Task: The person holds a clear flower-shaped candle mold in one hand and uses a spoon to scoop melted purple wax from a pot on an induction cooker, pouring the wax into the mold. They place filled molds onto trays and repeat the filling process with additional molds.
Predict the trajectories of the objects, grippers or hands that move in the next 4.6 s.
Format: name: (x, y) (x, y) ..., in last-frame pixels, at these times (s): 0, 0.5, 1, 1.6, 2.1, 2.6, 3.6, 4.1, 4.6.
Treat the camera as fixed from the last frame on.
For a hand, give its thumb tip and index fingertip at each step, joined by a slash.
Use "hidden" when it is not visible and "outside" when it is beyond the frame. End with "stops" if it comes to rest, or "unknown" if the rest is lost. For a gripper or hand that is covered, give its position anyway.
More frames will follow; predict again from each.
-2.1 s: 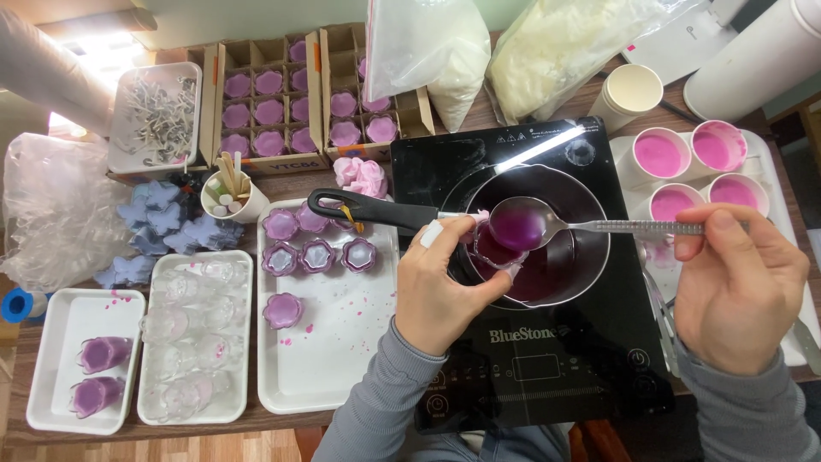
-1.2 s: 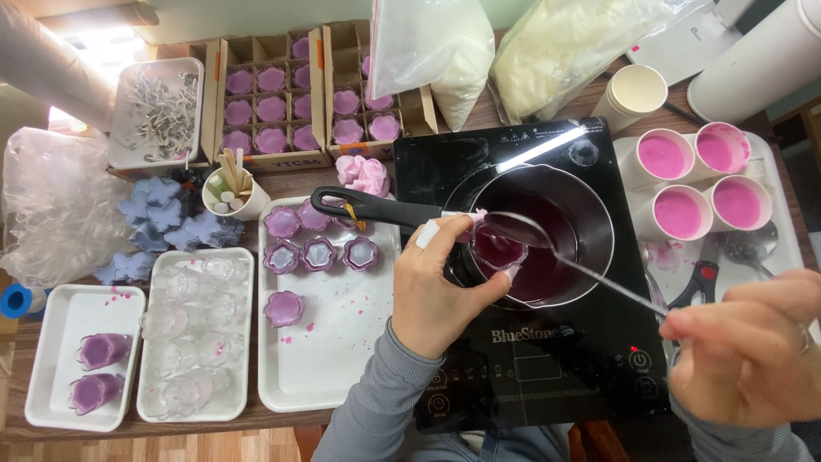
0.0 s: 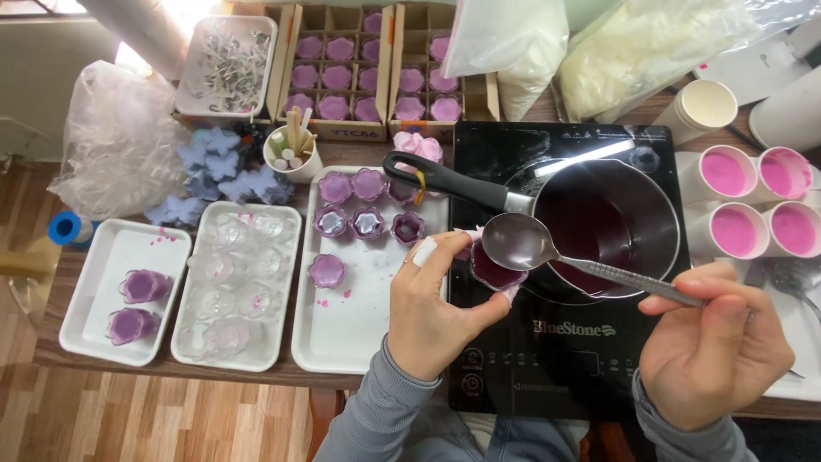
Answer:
metal spoon: (598, 269) (528, 328) (492, 302) (473, 268) (468, 262) (457, 265) (431, 280) stops
clear flower-shaped candle mold: (496, 263) (449, 278) (408, 281) (368, 269) (374, 261) (383, 259) (396, 262) stops
left hand: (501, 293)/(473, 236) (455, 307)/(424, 250) (417, 308)/(382, 260) (378, 289)/(351, 254) (383, 281)/(358, 247) (390, 280)/(367, 245) (403, 283)/(381, 247) (404, 282)/(380, 247) (401, 282)/(374, 247)
right hand: (735, 295)/(684, 295) (614, 376)/(612, 367) (585, 344)/(568, 318) (548, 276)/(525, 281) (534, 264)/(514, 272) (504, 266)/(493, 273) (462, 293)/(466, 291) (459, 295)/(461, 296) (454, 292)/(456, 293)

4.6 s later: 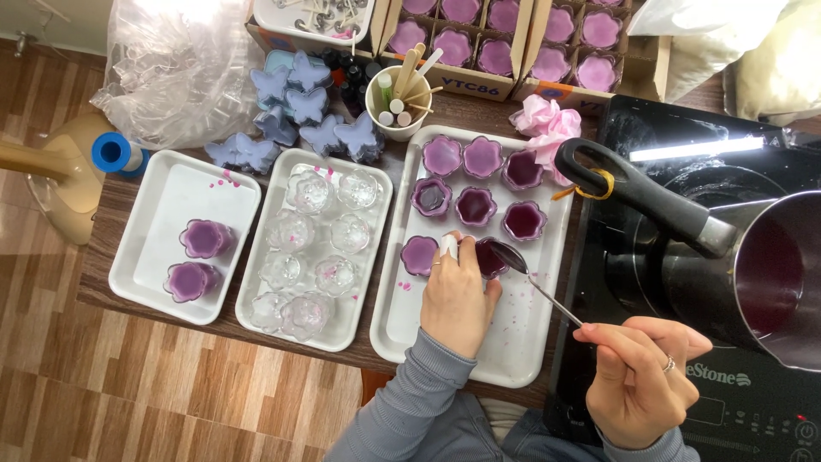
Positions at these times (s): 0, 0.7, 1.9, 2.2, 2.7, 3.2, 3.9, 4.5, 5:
metal spoon: (555, 303) (557, 304) (566, 293) (566, 296) (565, 295) (556, 292) (534, 297) (549, 289) (534, 281)
clear flower-shaped candle mold: (490, 257) (484, 259) (484, 259) (484, 259) (486, 257) (480, 255) (473, 253) (485, 245) (485, 245)
left hand: (493, 285)/(466, 240) (468, 294)/(443, 244) (495, 298)/(452, 243) (501, 286)/(464, 242) (505, 279)/(467, 244) (493, 281)/(461, 245) (487, 280)/(450, 240) (473, 290)/(433, 246) (415, 325)/(379, 298)
right hand: (599, 330)/(595, 327) (609, 327)/(600, 318) (621, 314)/(609, 308) (620, 317)/(607, 308) (616, 316)/(604, 311) (610, 315)/(600, 304) (579, 328)/(575, 318) (619, 313)/(605, 306) (631, 291)/(597, 293)

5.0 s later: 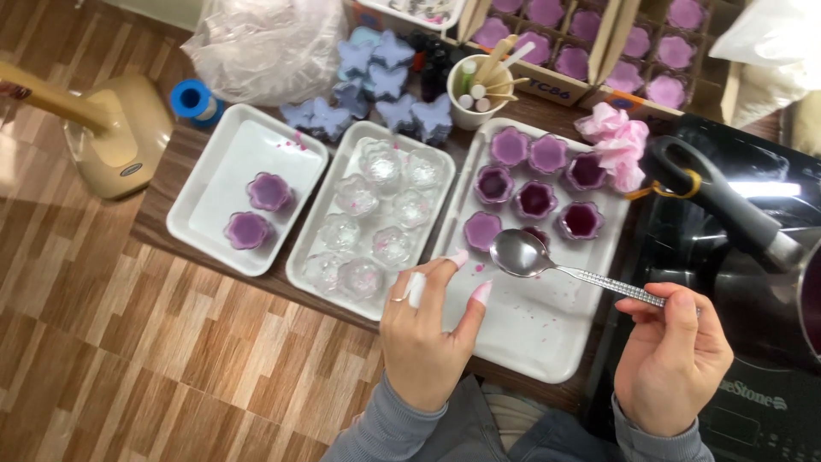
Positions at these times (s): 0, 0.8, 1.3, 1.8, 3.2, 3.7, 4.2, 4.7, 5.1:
metal spoon: (588, 276) (454, 271) (459, 273) (601, 322) outside outside outside outside outside
clear flower-shaped candle mold: (361, 278) (370, 274) (368, 277) (474, 323) (819, 391) (773, 375) (752, 365) (777, 378) (762, 376)
left hand: (484, 288)/(456, 256) (378, 300)/(338, 254) (376, 298)/(336, 255) (484, 348)/(440, 290) outside (798, 408)/(806, 341) (768, 393)/(775, 332) (804, 410)/(798, 351) outside/(803, 338)
right hand: (687, 294)/(651, 293) (527, 267)/(504, 271) (535, 272)/(512, 274) (736, 361)/(688, 362) outside outside outside outside outside

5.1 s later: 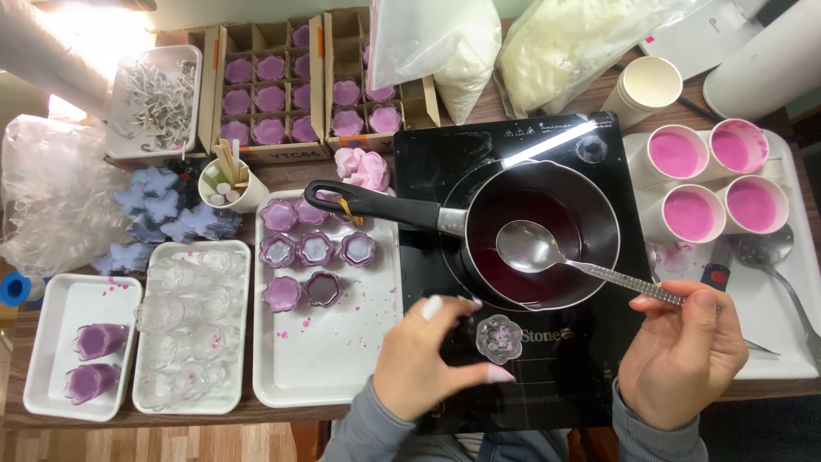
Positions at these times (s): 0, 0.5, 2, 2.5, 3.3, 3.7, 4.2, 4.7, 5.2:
metal spoon: (593, 269) (607, 274) (576, 273) (584, 262) (589, 255) (589, 254) (609, 242) (636, 231) (629, 237)
clear flower-shaped candle mold: (499, 339) (499, 339) (499, 339) (499, 339) (500, 336) (478, 340) (467, 273) (500, 251) (519, 247)
left hand: (504, 373)/(474, 308) (395, 205)/(404, 189) (389, 204)/(386, 180) (385, 203)/(390, 188) (518, 374)/(487, 304) (484, 365)/(466, 305) (472, 304)/(445, 238) (510, 277)/(480, 201) (526, 272)/(483, 184)
right hand: (705, 298)/(667, 301) (695, 279)/(666, 280) (669, 272)/(640, 276) (686, 263)/(656, 267) (691, 258)/(661, 261) (693, 258)/(664, 260) (718, 249)/(686, 254) (770, 243)/(731, 254) (756, 248)/(715, 262)

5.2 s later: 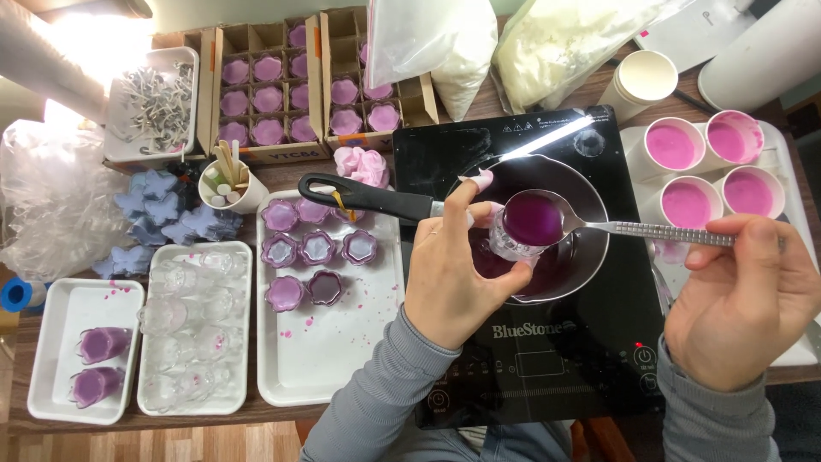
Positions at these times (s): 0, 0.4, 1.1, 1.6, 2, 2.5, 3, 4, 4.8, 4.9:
metal spoon: (629, 228) (622, 240) (628, 232) (589, 232) (562, 267) (573, 247) (630, 217) (606, 258) (598, 238) (595, 239)
clear flower-shaped candle mold: (518, 239) (515, 238) (497, 239) (465, 250) (452, 256) (458, 252) (487, 247) (504, 242) (486, 245) (487, 245)
left hand: (526, 264)/(482, 176) (523, 264)/(478, 180) (506, 270)/(453, 194) (472, 280)/(413, 212) (461, 286)/(400, 219) (461, 281)/(428, 222) (492, 276)/(453, 206) (510, 270)/(453, 190) (491, 274)/(435, 200) (491, 274)/(435, 199)
right hand: (755, 237)/(714, 251) (770, 260)/(729, 268) (757, 252)/(719, 260) (649, 238)/(633, 239) (620, 253)/(604, 253) (669, 237)/(639, 241) (760, 222)/(725, 238) (752, 309)/(722, 282) (678, 240)/(654, 246) (662, 243)/(642, 246)

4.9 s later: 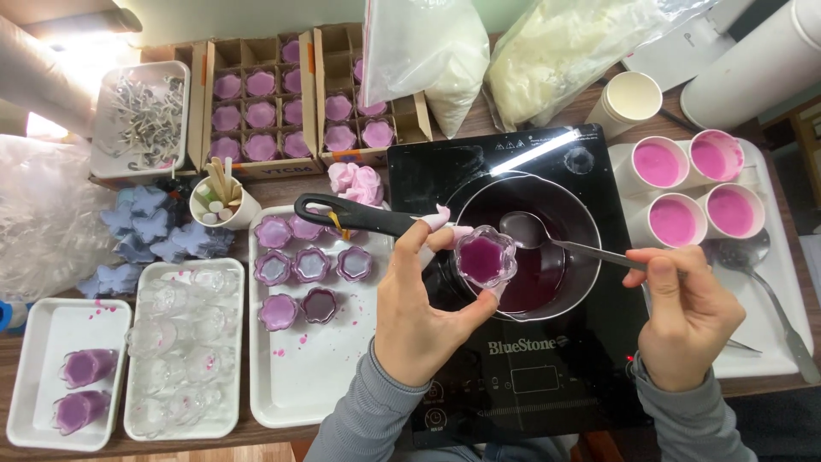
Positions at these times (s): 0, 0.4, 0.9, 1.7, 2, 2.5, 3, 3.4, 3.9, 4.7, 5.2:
metal spoon: (590, 252) (575, 257) (553, 276) (588, 246) (606, 245) (619, 238) (622, 238) (606, 270) (632, 238) (547, 282) (576, 254)
clear flower-shaped candle mold: (485, 258) (483, 257) (469, 259) (468, 270) (480, 273) (489, 270) (501, 264) (502, 262) (486, 257) (469, 248) (466, 247)
left hand: (490, 287)/(435, 214) (490, 287)/(440, 214) (476, 289)/(420, 221) (481, 299)/(414, 237) (489, 305)/(430, 237) (496, 303)/(451, 233) (512, 295)/(459, 217) (511, 291)/(455, 214) (492, 291)/(445, 214) (477, 281)/(423, 215) (475, 280)/(416, 216)
right hand: (655, 256)/(635, 258) (627, 255)/(614, 253) (626, 262)/(606, 261) (683, 239)/(656, 242) (709, 244)/(683, 243) (728, 239)/(699, 241) (752, 234)/(722, 249) (750, 297)/(714, 284) (754, 259)/(718, 268) (610, 264)/(592, 266) (670, 241)/(645, 248)

